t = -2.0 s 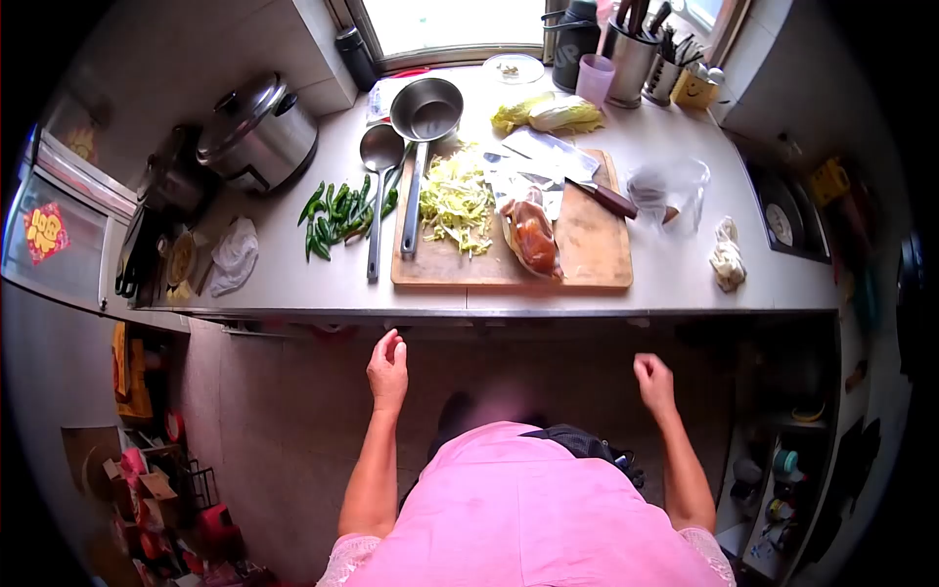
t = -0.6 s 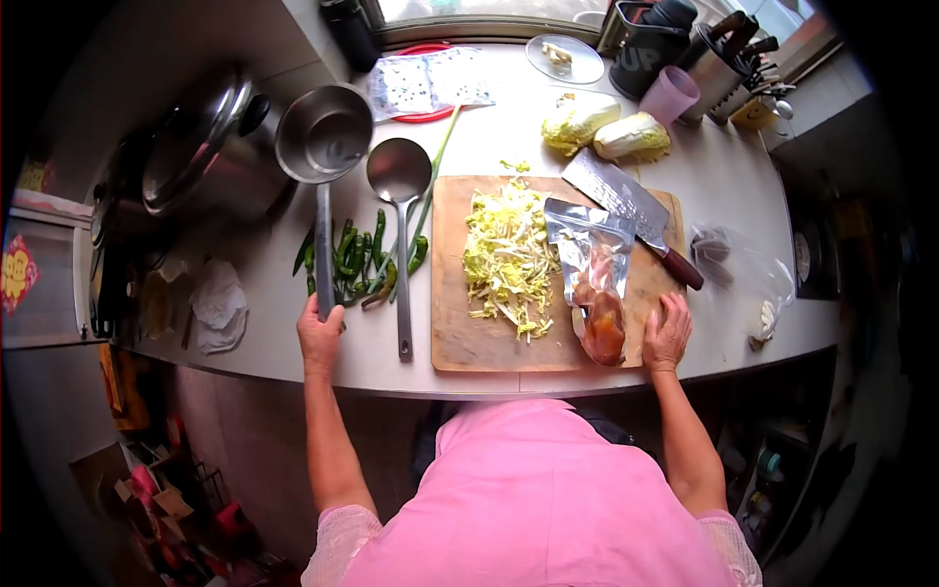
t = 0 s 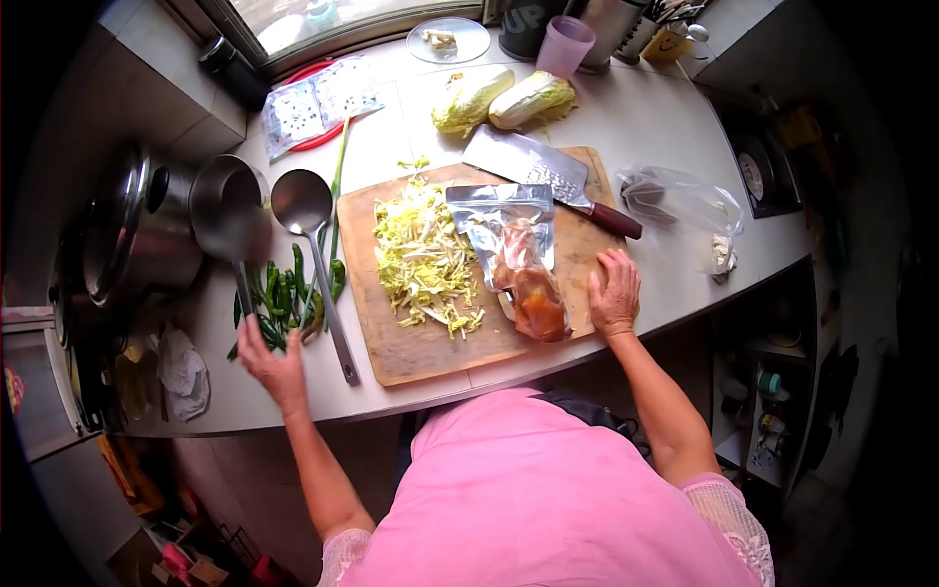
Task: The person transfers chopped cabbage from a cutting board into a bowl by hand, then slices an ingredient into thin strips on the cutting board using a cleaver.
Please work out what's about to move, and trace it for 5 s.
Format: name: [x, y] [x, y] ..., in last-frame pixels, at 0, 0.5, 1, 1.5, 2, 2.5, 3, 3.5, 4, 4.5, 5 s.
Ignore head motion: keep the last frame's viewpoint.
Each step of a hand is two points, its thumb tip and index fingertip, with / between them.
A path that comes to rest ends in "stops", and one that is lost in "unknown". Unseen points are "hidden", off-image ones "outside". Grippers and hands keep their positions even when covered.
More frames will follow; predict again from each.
pile of shredded cabbage: [425, 257] [414, 232] [411, 239] [421, 237] [387, 241] [389, 253] stops
foil pouch of meat: [516, 260] [516, 260] [516, 260] [569, 257] stops
left hand: [296, 331]/[255, 315] [451, 277]/[454, 249] [484, 253]/[463, 235] [562, 281]/[537, 237] [430, 230]/[426, 215] [422, 157]/[409, 153] [458, 194]/[454, 187] [524, 328]/[527, 292] [483, 293]/[476, 275] [350, 525]/[349, 526] [334, 564]/[337, 563]

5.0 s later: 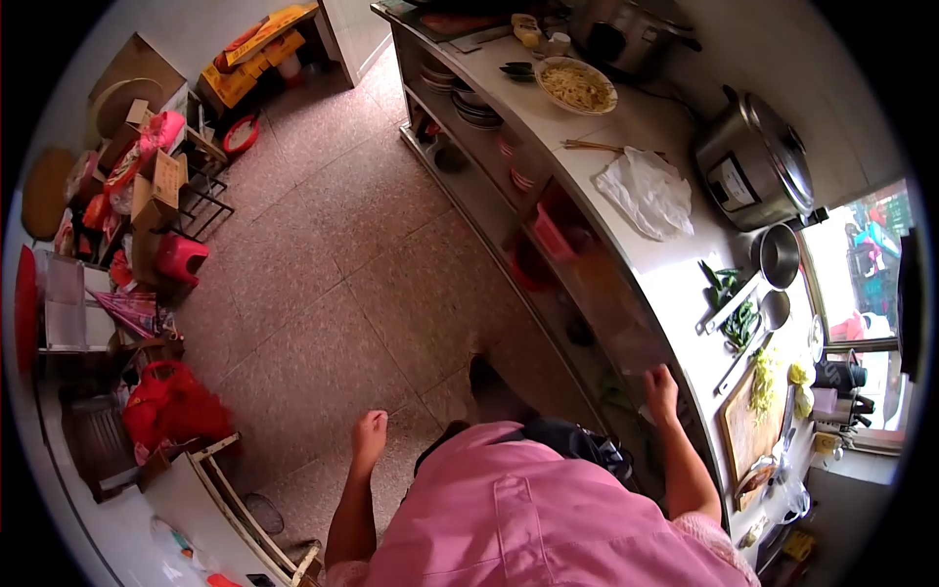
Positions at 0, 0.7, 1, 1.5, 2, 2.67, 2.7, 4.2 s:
white floral bowl: [439, 66] [439, 66] [439, 66] [439, 66] [452, 65] [397, 114] [398, 127] outside
left hand: [384, 415]/[383, 415] [362, 396]/[367, 403] [327, 368]/[332, 376] [349, 378]/[353, 390] [349, 361]/[355, 372] [297, 313]/[297, 325] [296, 302]/[295, 314] [745, 391]/[746, 390]
right hand: [646, 372]/[650, 373] [465, 162]/[465, 173] [463, 115]/[460, 120] [454, 72]/[444, 80] [457, 78]/[454, 82] [416, 135]/[409, 141] [417, 149]/[411, 156] outside

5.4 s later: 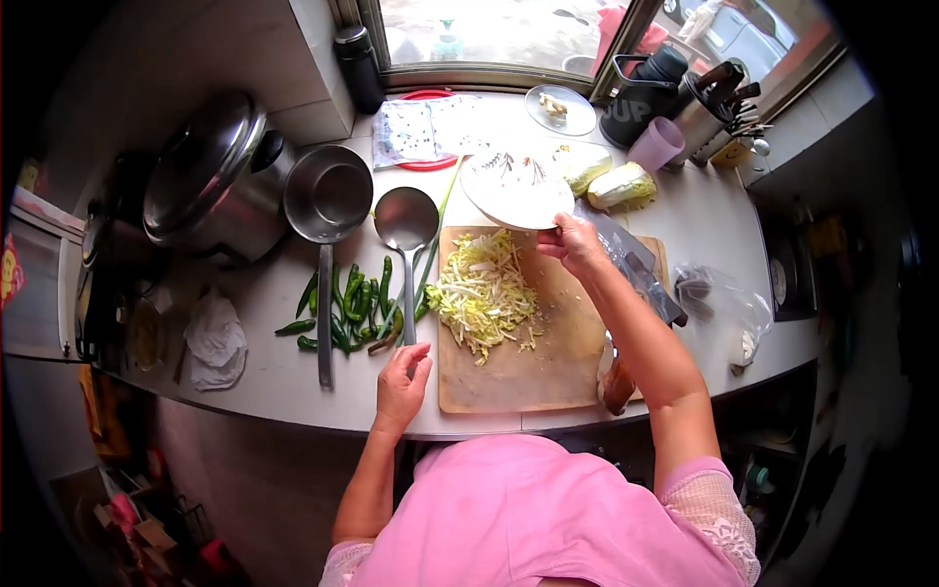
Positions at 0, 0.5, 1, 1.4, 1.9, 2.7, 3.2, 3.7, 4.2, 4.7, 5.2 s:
pile of shredded cabbage: [481, 293] [481, 293] [481, 293] [486, 290] [497, 277] [489, 187] stops
foil pouch of meat: [624, 360] [624, 360] [624, 360] [624, 360] [624, 360] [624, 360] [624, 360] [632, 322] [698, 392] [722, 376] [722, 376]
white floral bowl: [516, 188] [493, 182] stops
cleaver with wooden handle: [624, 252] [624, 252] [624, 252] [624, 252] [624, 252] [624, 252] [624, 252] [624, 252] [624, 252] [624, 252] [619, 281]
left hand: [429, 359]/[427, 344] [435, 341]/[433, 325] [460, 329]/[433, 287] [474, 329]/[450, 267] [501, 309]/[488, 251] [467, 238]/[464, 226] [492, 326]/[488, 295] [511, 330]/[504, 302] [504, 324]/[499, 304] [505, 323]/[500, 303] [494, 300]/[478, 270]
right hand: [551, 214]/[543, 219] [524, 208]/[516, 210] [541, 253]/[545, 257] [520, 282]/[493, 234] [514, 293]/[499, 260] [541, 246]/[535, 242] [545, 354]/[543, 331] [606, 368]/[651, 335] [690, 418]/[715, 404] [677, 349]/[686, 332] [649, 347]/[654, 328]

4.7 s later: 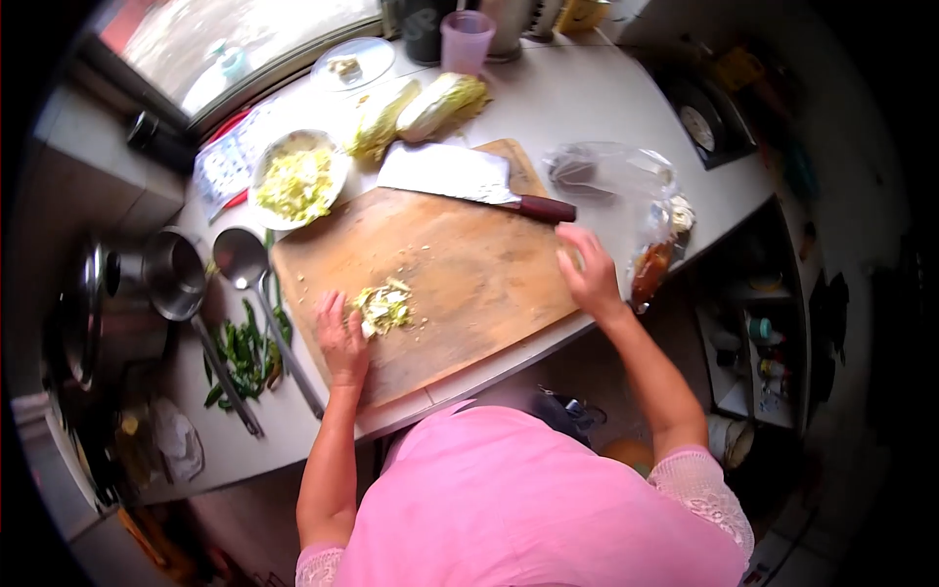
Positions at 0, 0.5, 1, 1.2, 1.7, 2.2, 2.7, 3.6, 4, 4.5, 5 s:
cleaver with wooden handle: [459, 176] [466, 206] [417, 297] [487, 295] [342, 274] [392, 216] [511, 272] [307, 251] [508, 263] [581, 272] [547, 240]
left hand: [355, 312]/[342, 294] [326, 299]/[304, 275] [364, 343]/[322, 310] [386, 329]/[333, 292] [381, 321]/[331, 258] [299, 152]/[296, 146] [353, 316]/[336, 285] [382, 346]/[332, 263] [290, 210]/[262, 181] [498, 329]/[502, 296] [345, 342]/[308, 334]
right hand: [563, 255]/[564, 232] [527, 267]/[523, 243] [468, 367]/[469, 360] [505, 353]/[505, 364] [370, 349]/[378, 362] [424, 279]/[429, 293] [531, 331]/[530, 345] [356, 350]/[367, 362] [553, 358]/[566, 351] [598, 348]/[610, 348] [574, 302]/[590, 293]

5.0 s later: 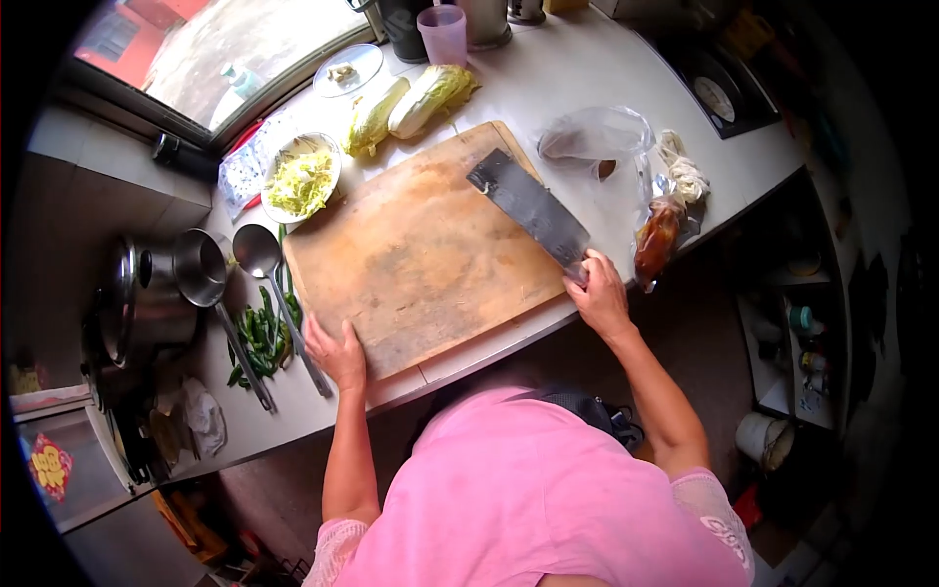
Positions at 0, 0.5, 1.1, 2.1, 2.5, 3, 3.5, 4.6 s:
cleaver with wooden handle: [534, 216] [550, 234] [506, 229] [535, 209] [535, 209] [502, 228] stops
wooden cutting board: [425, 249] [444, 279] [448, 282] stops
brown oval pickled vegetable: hidden hidden hidden hidden [659, 198] [406, 329] [328, 371] [310, 367]
left hand: [345, 322]/[311, 315] [367, 367]/[329, 361] [379, 315]/[350, 293] [597, 168]/[597, 160] [655, 219]/[663, 178] [387, 342]/[402, 315] [312, 382]/[321, 358] [310, 377]/[298, 352]
right hand: [568, 279]/[584, 270] [584, 301]/[598, 292] [547, 285]/[561, 268] [681, 187]/[684, 188] [680, 200]/[688, 176] [566, 294]/[566, 262] [480, 382]/[463, 328] [395, 430]/[391, 420]

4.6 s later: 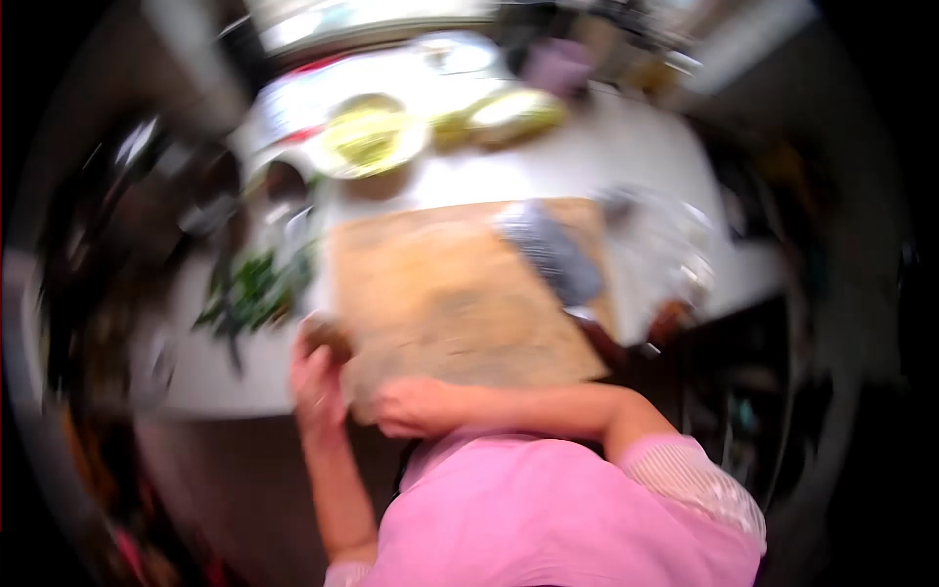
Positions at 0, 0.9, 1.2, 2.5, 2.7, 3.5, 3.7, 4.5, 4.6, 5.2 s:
brown oval pickled vegetable: [327, 339] [459, 329] [462, 321] [273, 396] [270, 396] [426, 337] [459, 313] [448, 323] stops
crumpled white rag: [697, 265] [697, 265] [699, 255] [388, 477] [392, 352] [683, 358] [773, 267] [692, 243] stops
left hand: [327, 351]/[315, 317] [449, 344]/[462, 316] [456, 340]/[466, 310] [288, 404]/[253, 393] [286, 403]/[252, 392] [430, 352]/[419, 325] [451, 329]/[456, 297] [444, 350]/[446, 332] [446, 344]/[447, 328] [454, 332]/[450, 310]
right hand: [395, 430]/[391, 418] [713, 303]/[731, 270] [700, 279]/[696, 255] [386, 445]/[379, 432] [375, 300]/[373, 288] [694, 344]/[689, 324] [779, 275]/[784, 263] [589, 342]/[595, 321] [585, 336]/[591, 317] [682, 270]/[687, 263]

